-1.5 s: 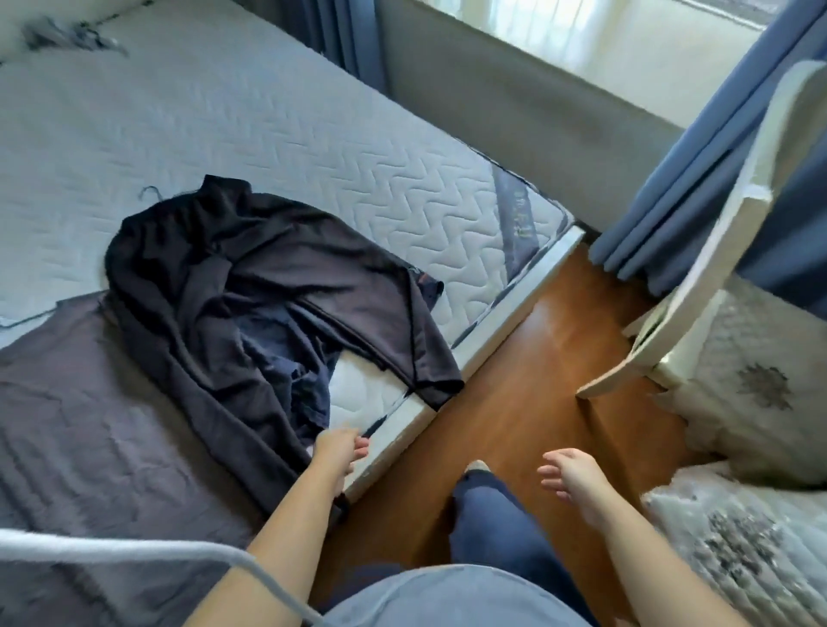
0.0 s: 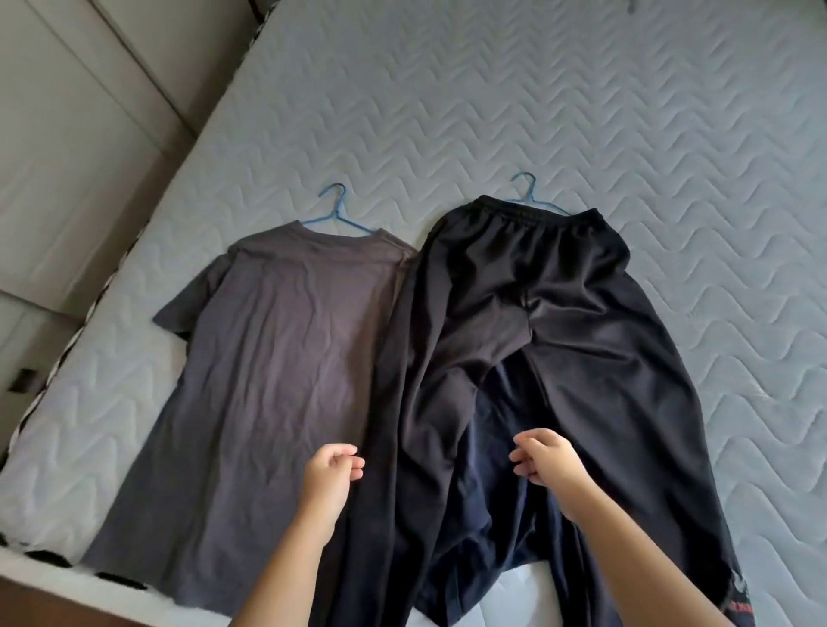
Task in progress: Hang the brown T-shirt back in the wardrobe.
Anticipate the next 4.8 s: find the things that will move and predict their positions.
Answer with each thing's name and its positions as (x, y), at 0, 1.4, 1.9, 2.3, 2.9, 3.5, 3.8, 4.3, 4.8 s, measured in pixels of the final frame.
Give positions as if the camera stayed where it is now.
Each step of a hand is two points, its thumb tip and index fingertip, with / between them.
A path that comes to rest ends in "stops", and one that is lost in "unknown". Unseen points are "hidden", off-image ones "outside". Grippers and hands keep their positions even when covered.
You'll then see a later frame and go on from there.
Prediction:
brown T-shirt on blue hanger: (278, 401) (325, 329) (303, 335) (249, 377) (39, 439) hidden hidden hidden outside
left hand: (340, 461)/(357, 450) (273, 236)/(270, 227) (239, 240)/(234, 245) (162, 288)/(158, 300) outside unknown
right hand: (522, 440)/(513, 443) (393, 244)/(404, 239) (384, 253)/(392, 255) (340, 273)/(349, 277) (160, 201)/(170, 203) unknown

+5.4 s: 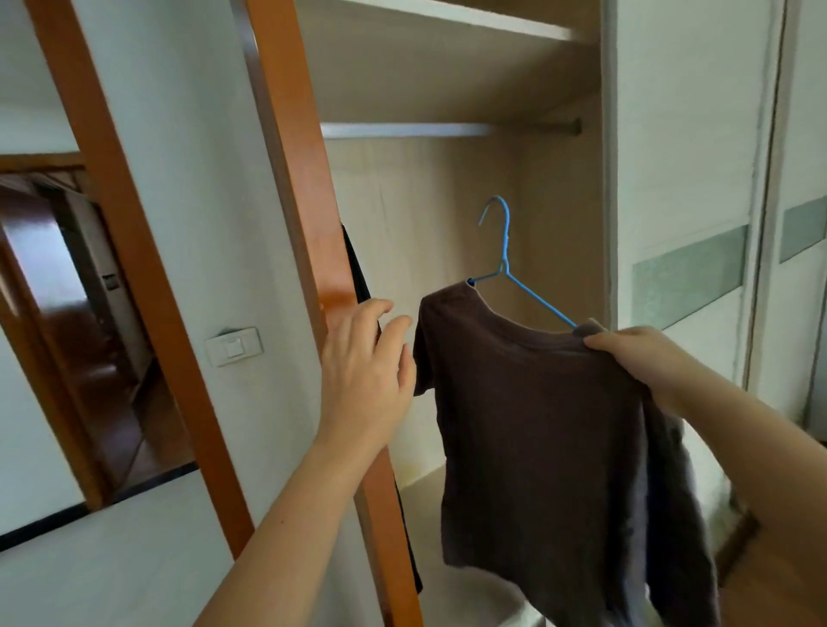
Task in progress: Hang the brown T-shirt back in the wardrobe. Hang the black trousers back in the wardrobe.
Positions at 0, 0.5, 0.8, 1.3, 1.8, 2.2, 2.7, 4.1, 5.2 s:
brown T-shirt on blue hanger: (549, 472) (457, 374) (457, 323) (445, 283) (424, 296) (430, 294) (431, 311) hidden hidden
left hand: (399, 345)/(400, 323) (346, 267)/(341, 209) (342, 248)/(328, 193) (323, 224)/(316, 177) (326, 233)/(322, 180) (328, 233)/(324, 183) (396, 275)/(396, 251) unknown
right hand: (581, 343)/(585, 362) (472, 279)/(469, 292) (442, 239)/(439, 252) (396, 192)/(400, 202) (379, 203)/(379, 211) (387, 218)/(388, 224) (444, 279)/(448, 273) unknown

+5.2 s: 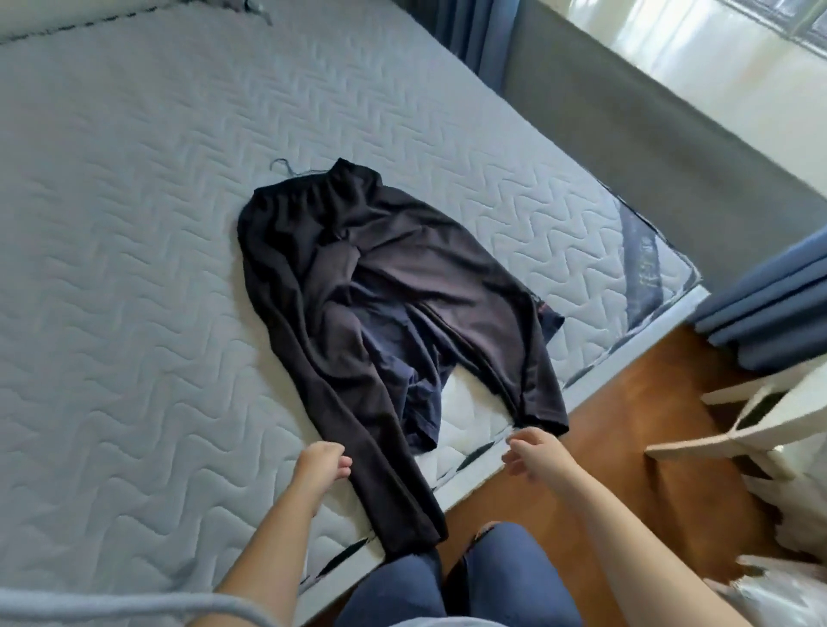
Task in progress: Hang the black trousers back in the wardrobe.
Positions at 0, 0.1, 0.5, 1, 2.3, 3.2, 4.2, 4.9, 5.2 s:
black trousers on blue hanger: (368, 278) (368, 278) (368, 278) (368, 278) (355, 248) (446, 251) outside hidden hidden
left hand: (337, 452)/(346, 453) (342, 427)/(351, 426) (331, 314)/(336, 311) (307, 243)/(291, 243) (321, 254)/(306, 256) (296, 174)/(256, 149) unknown
right hand: (517, 445)/(509, 446) (512, 408)/(505, 411) (465, 267)/(459, 269) (392, 198)/(390, 196) (358, 177)/(361, 181) (516, 130)/(533, 128) unknown

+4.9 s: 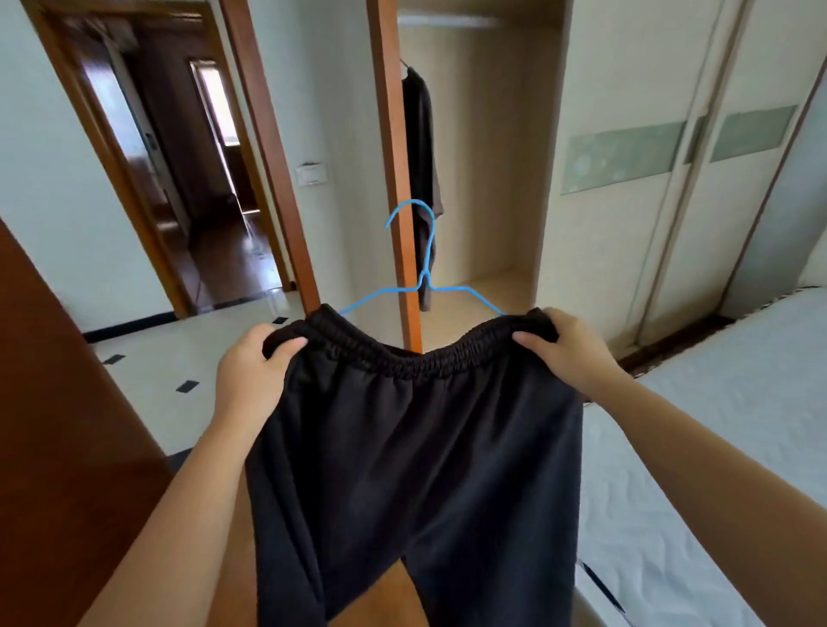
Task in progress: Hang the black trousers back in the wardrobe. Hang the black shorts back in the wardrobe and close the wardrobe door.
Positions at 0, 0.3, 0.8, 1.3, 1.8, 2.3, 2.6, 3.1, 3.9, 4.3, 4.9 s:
black trousers on blue hanger: (413, 530) (403, 409) (454, 299) (507, 263) (519, 246) (509, 179) (483, 154) (446, 142) (447, 162) (465, 212) (465, 212)
left hand: (297, 329)/(288, 338) (335, 264)/(327, 272) (413, 193)/(405, 202) (472, 165)/(468, 170) (473, 160)/(469, 163) (464, 108)/(463, 101) (452, 73)/(453, 64) (437, 85)/(430, 77) (443, 96)/(439, 80) (466, 136)/(467, 129) (515, 274)/(522, 273)
right hand: (513, 330)/(522, 326) (485, 275)/(491, 276) (516, 190)/(520, 188) (567, 176)/(574, 175) (562, 170)/(559, 167) (530, 104)/(530, 104) (502, 74)/(506, 76) (460, 50)/(458, 51) (452, 89)/(452, 84) (480, 143)/(480, 137) (549, 298)/(555, 297)

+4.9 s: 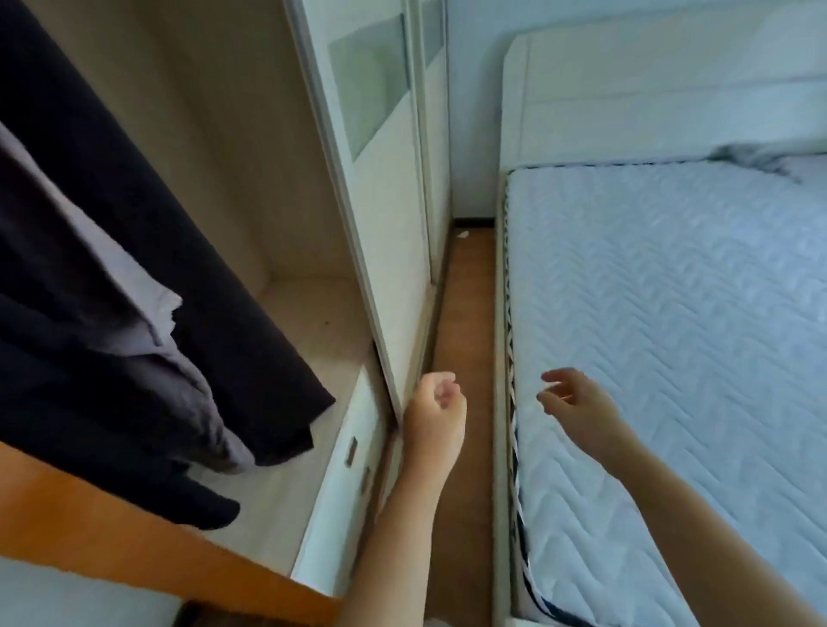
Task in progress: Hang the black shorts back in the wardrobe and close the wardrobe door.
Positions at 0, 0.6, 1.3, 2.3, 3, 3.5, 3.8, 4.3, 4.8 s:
left hand: (454, 385)/(458, 370) outside outside outside outside outside outside outside outside
right hand: (539, 391)/(535, 377) outside unknown

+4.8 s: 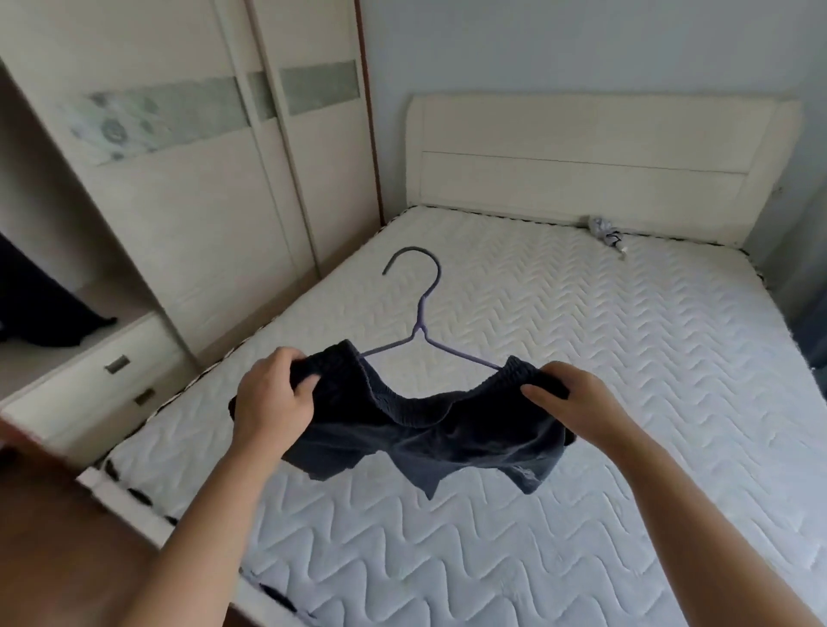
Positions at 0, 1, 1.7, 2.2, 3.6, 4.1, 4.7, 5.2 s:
black printed shorts on purple hanger: (413, 440) outside outside outside outside outside outside outside
left hand: (311, 369)/(301, 354) outside outside outside outside outside outside outside
right hand: (523, 387)/(528, 386) outside outside outside outside/(1, 98) outside outside outside

